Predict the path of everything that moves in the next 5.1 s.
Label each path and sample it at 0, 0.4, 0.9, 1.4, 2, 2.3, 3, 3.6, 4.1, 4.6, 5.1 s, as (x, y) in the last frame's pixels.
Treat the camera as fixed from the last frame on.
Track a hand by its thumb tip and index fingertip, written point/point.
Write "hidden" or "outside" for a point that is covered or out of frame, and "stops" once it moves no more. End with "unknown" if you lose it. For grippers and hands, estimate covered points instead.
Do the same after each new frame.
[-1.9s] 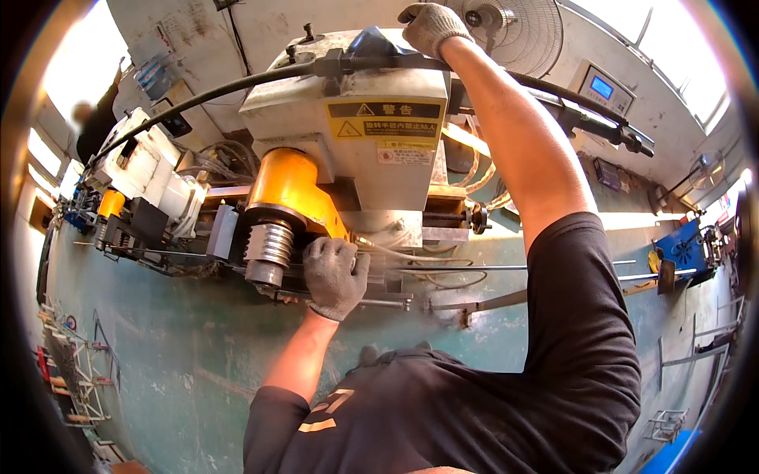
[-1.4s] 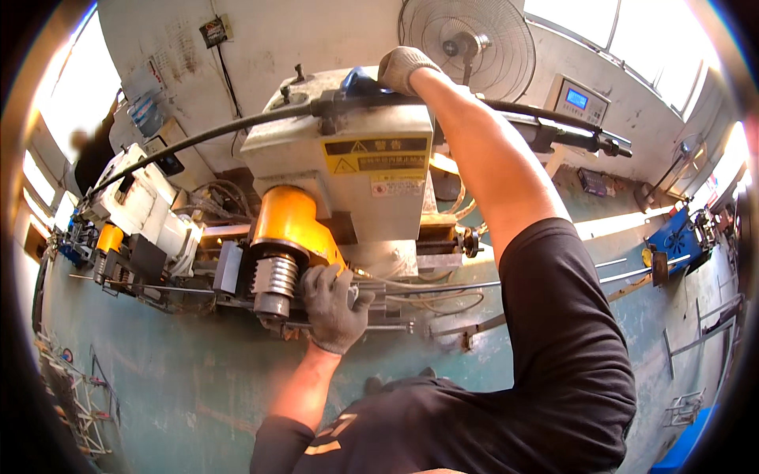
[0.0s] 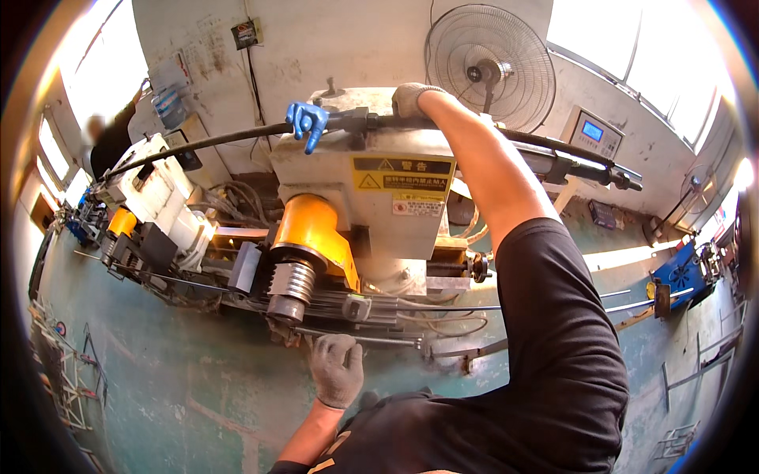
metal hex key: hidden (423, 65) (528, 395) (584, 410) (657, 369) (670, 331) hidden hidden (641, 305) (649, 308) (650, 296)
left hand: (356, 346)/(353, 345) (363, 353)/(361, 352) (437, 396)/(437, 392) (569, 401)/(570, 397) (652, 326)/(652, 320) (661, 311)/(662, 301) (659, 317)/(659, 308) (659, 323)/(656, 323) (661, 319)/(660, 320) stops
right hand: (406, 114)/(400, 114) (433, 80)/(427, 75) (527, 407)/(527, 404) (585, 417)/(582, 417) (658, 372)/(657, 371) (672, 334)/(671, 331) (659, 284)/(655, 287) (646, 296)/(641, 300) (643, 302)/(641, 305) (643, 305)/(641, 307) (660, 300)/(651, 301)

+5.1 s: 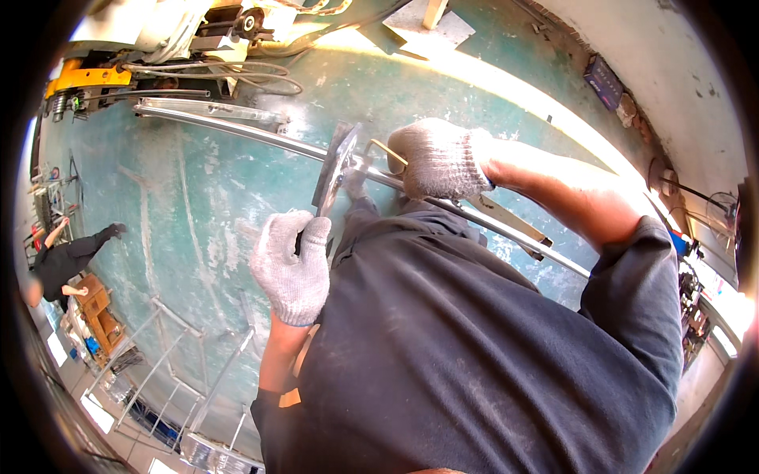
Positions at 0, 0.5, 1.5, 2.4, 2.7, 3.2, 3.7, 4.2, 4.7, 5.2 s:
metal hex key: (389, 152) (382, 145) (372, 142) (376, 141) (375, 144) (373, 140) (376, 147) (380, 146) (381, 144) (387, 146)
metal stop plate with collar: (336, 169) (336, 169) (335, 172) (336, 174) (340, 182) (334, 181) (349, 175) (345, 179) (345, 178) (350, 175)
left hand: (323, 220)/(310, 222) (323, 219)/(312, 221) (316, 218)/(304, 221) (316, 219)/(308, 225) (320, 223)/(311, 228) (321, 228)/(313, 226) (317, 206)/(309, 203) (325, 225)/(315, 221) (324, 228)/(316, 226) (328, 224)/(323, 222)
right hand: (415, 188)/(405, 170) (427, 183)/(420, 170) (381, 152)/(391, 153) (388, 154)/(391, 151) (388, 156)/(391, 152) (386, 153)/(389, 147) (388, 155)/(388, 152) (392, 155)/(400, 157) stops

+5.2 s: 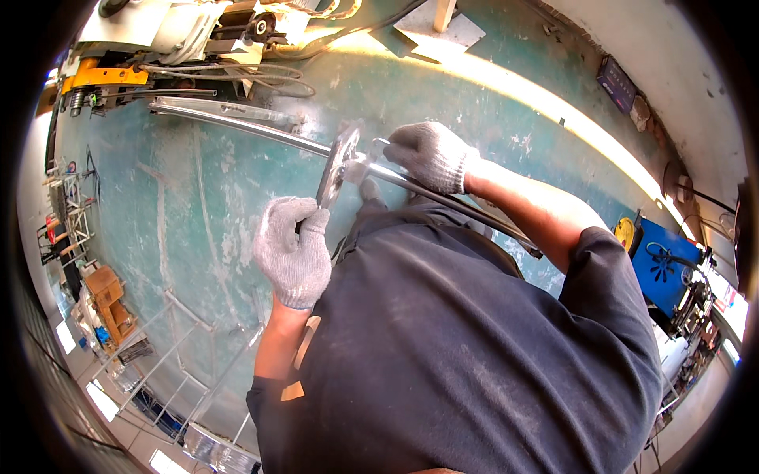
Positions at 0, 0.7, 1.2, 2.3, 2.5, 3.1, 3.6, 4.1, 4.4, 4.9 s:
metal hex key: (382, 141) (421, 194) (401, 174) (437, 182) (539, 90) (86, 63) hidden hidden hidden hidden
metal stop plate with collar: (338, 166) (335, 167) (330, 170) (318, 183) stops
left hand: (320, 213)/(313, 210) (330, 227)/(315, 223) (328, 227)/(310, 220) (269, 229)/(258, 235) (234, 230)/(226, 236) (161, 210)/(156, 208) (99, 169)/(93, 165) (91, 117)/(83, 109) (105, 105)/(97, 92) (87, 127)/(89, 111)
right hand: (389, 149)/(395, 153) (376, 143)/(369, 154) (408, 149)/(407, 127) (410, 164)/(411, 174) (528, 106)/(529, 108) (88, 75)/(99, 58) unknown

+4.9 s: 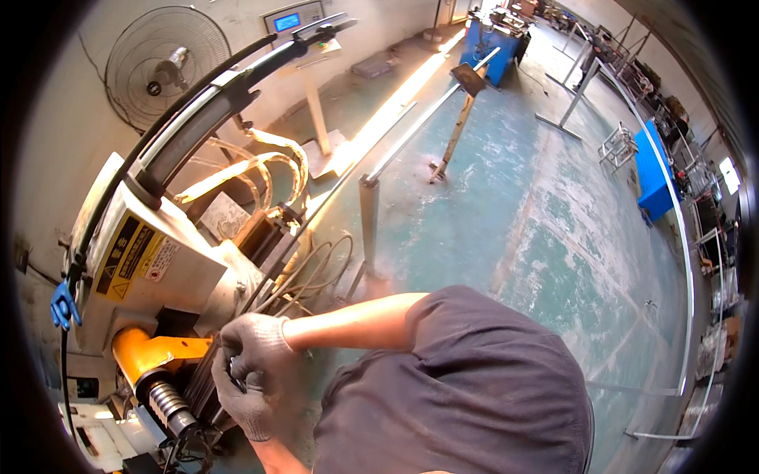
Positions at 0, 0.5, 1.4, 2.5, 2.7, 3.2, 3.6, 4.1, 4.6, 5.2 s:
green tape measure: (237, 367) (361, 294) (310, 304) (269, 331) (263, 340) (263, 343) (262, 345) (287, 304) (293, 293) (297, 320)
left hand: (251, 366)/(227, 350) (260, 418)/(260, 417) (220, 431)/(221, 433) (201, 421)/(194, 421) (202, 422)/(197, 423) (211, 419)/(201, 419) (208, 421)/(201, 419) (209, 420)/(201, 420) (208, 419)/(201, 420) (229, 423)/(225, 423)
right hand: (237, 373)/(236, 355) (452, 144)/(446, 155) (354, 227)/(348, 240) (352, 213)/(349, 222) (349, 210)/(345, 221) (350, 210)/(349, 220) (348, 210)/(345, 221) (341, 217)/(338, 227) (339, 223)/(335, 233) (304, 297)/(310, 313)

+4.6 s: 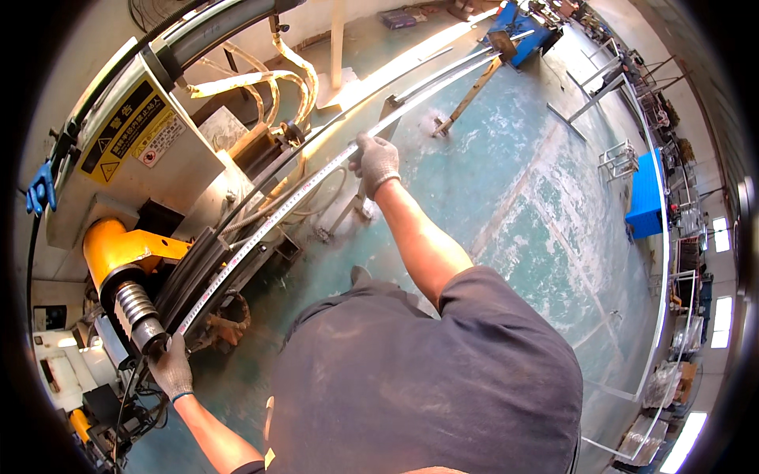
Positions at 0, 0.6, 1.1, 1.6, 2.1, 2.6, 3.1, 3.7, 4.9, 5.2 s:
green tape measure: (296, 197) (300, 222) (365, 204) (445, 197) (509, 181) (514, 145) (512, 133) (509, 134) (491, 169) (477, 216)
left hand: (175, 335)/(167, 337) (199, 339)/(194, 338) (301, 302)/(301, 305) (378, 256)/(374, 258) (446, 179)/(439, 182) (461, 149)/(455, 154) (487, 159)/(479, 165) (496, 151)/(489, 157) (477, 159)/(479, 163) (452, 211)/(460, 194)
right hand: (361, 134)/(353, 144) (316, 193)/(318, 215) (319, 276)/(321, 277) (404, 233)/(398, 237) (480, 170)/(477, 174) (499, 133)/(494, 138) (508, 131)/(508, 137) (510, 130)/(506, 138) (499, 171)/(478, 152) (482, 213)/(467, 206)

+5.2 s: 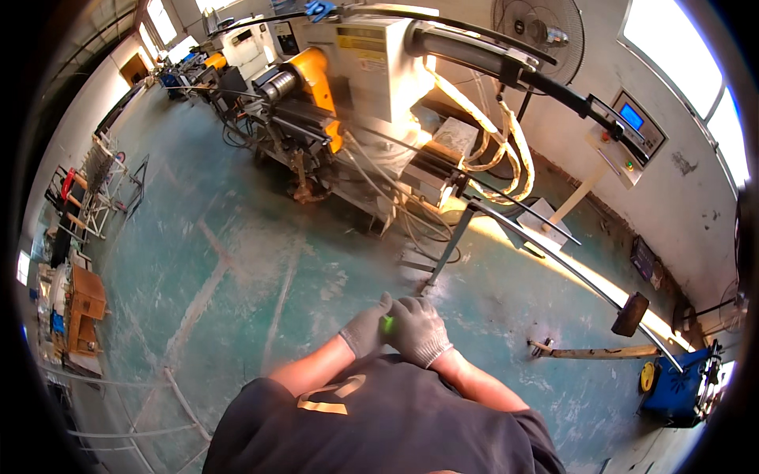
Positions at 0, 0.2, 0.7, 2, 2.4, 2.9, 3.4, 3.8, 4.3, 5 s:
green tape measure: (388, 325) (356, 297) (351, 48) hidden hidden hidden hidden hidden hidden hidden
long thin metal tube: (231, 94) (231, 94) (231, 94) (231, 94) (231, 94) (231, 94) (205, 105) (179, 124) (159, 132) (130, 156)
left hand: (387, 294)/(411, 306) (339, 283)/(362, 293) (296, 281)/(307, 287) (204, 188)/(207, 192) (177, 188)/(181, 193) (163, 176)/(164, 178) (145, 137)/(146, 138) (153, 103)/(155, 102) (140, 124)/(141, 126) (125, 193)/(126, 196)
right hand: (391, 327)/(393, 307) (352, 300)/(359, 278) (342, 63)/(355, 34) (215, 74)/(218, 73) (187, 113)/(189, 113) (194, 91)/(195, 93) (179, 96)/(179, 96) (151, 108)/(153, 108) (137, 118)/(139, 116) (109, 139)/(110, 137)

